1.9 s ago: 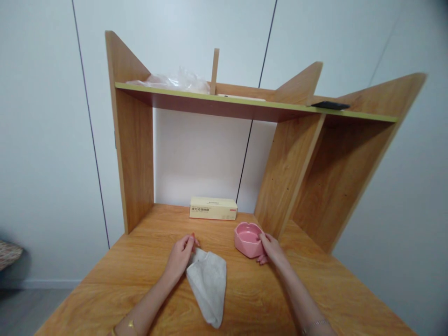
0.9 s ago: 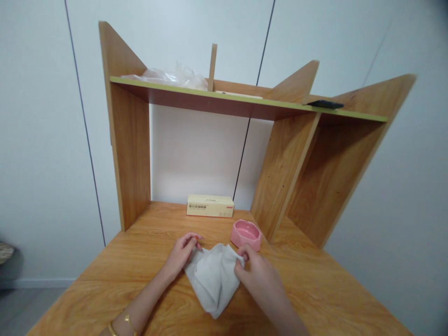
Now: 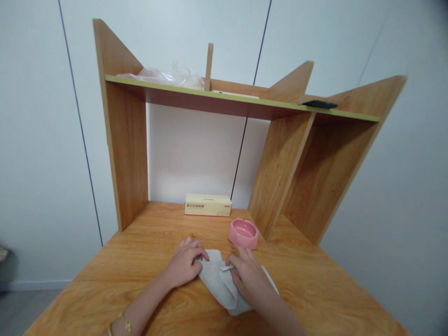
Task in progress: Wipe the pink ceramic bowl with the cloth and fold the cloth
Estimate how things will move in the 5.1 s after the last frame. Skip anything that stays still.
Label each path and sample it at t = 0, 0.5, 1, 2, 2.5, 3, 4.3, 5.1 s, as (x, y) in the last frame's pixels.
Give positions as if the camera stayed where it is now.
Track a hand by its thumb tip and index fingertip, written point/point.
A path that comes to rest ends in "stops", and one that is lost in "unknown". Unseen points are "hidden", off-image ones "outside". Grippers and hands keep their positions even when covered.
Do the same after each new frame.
light grey cloth: (231, 283) (237, 283) (240, 284) (231, 281) (226, 281) (259, 271) stops
left hand: (195, 265)/(207, 264) (185, 262)/(203, 259) (196, 257)/(198, 255) (194, 253)/(197, 252) (192, 251)/(195, 253) (191, 252)/(195, 253) (192, 256)/(205, 247) (192, 254)/(203, 246)
right hand: (242, 273)/(225, 264) (281, 281)/(273, 281) (264, 277)/(268, 280) (249, 254)/(246, 246) (241, 261)/(249, 268) (274, 256)/(277, 258) (192, 273)/(191, 252) (193, 269)/(191, 252)

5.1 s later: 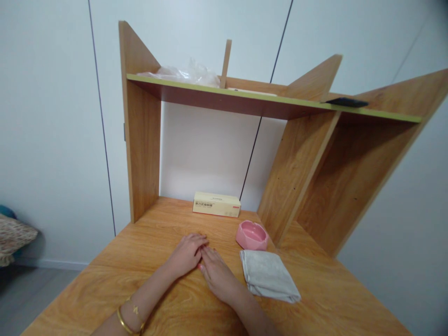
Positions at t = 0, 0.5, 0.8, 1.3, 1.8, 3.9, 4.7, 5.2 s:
pink ceramic bowl: (252, 236) (252, 236) (252, 236) (252, 236) (252, 236) (168, 226) stops
light grey cloth: (268, 275) (268, 275) (268, 275) (268, 275) (268, 275) (268, 275) (248, 267) (203, 262)
left hand: (198, 251)/(210, 245) (199, 253)/(210, 247) (200, 253)/(210, 248) (199, 254)/(210, 248) (199, 254)/(210, 250) (214, 268)/(213, 272) (227, 291)/(222, 301) unknown
right hand: (199, 266)/(198, 249) (201, 266)/(196, 249) (201, 267)/(196, 251) (199, 270)/(197, 250) (200, 271)/(197, 250) (183, 216)/(189, 209) (225, 252)/(221, 238) unknown

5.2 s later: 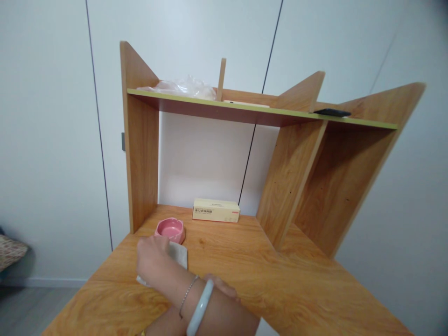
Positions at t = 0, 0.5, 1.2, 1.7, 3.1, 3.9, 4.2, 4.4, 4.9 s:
light grey cloth: (206, 270) (159, 268) stops

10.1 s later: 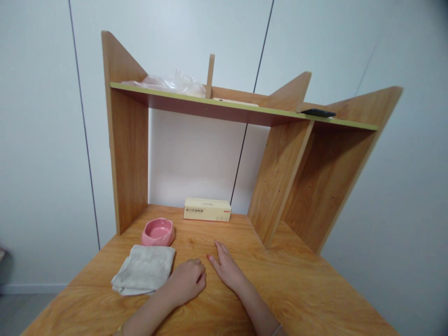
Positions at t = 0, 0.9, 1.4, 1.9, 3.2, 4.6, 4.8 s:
pink ceramic bowl: (158, 233) (158, 233) (158, 234) (176, 234) (206, 237) stops
light grey cloth: (146, 270) (146, 270) (146, 270) (146, 270) (167, 243) (229, 243) (227, 243)
left hand: (202, 276)/(203, 283) (203, 278)/(207, 277) (203, 276)/(209, 267) (203, 278)/(206, 280) unknown

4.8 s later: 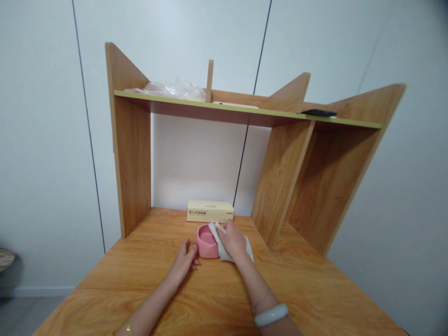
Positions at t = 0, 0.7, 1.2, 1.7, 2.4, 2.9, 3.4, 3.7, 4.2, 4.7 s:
pink ceramic bowl: (209, 242) (206, 252) (212, 255) stops
light grey cloth: (231, 245) (233, 257) (235, 258) (233, 259) (232, 264) (233, 262) (233, 266) stops
left hand: (197, 245)/(189, 237) (204, 251)/(200, 238) (207, 258)/(204, 235) (208, 264)/(210, 237) (207, 265)/(201, 233) (206, 263)/(203, 233) (207, 259)/(196, 231) (203, 268)/(207, 234) (204, 262)/(199, 231) (203, 266)/(204, 232)
right hand: (219, 230)/(223, 229) (224, 249)/(228, 232) (226, 247)/(230, 229) (225, 244)/(228, 223) (223, 248)/(232, 231) (224, 245)/(230, 226) (224, 248)/(231, 230) (225, 248)/(231, 223) (226, 247)/(236, 228) (224, 246)/(234, 226)

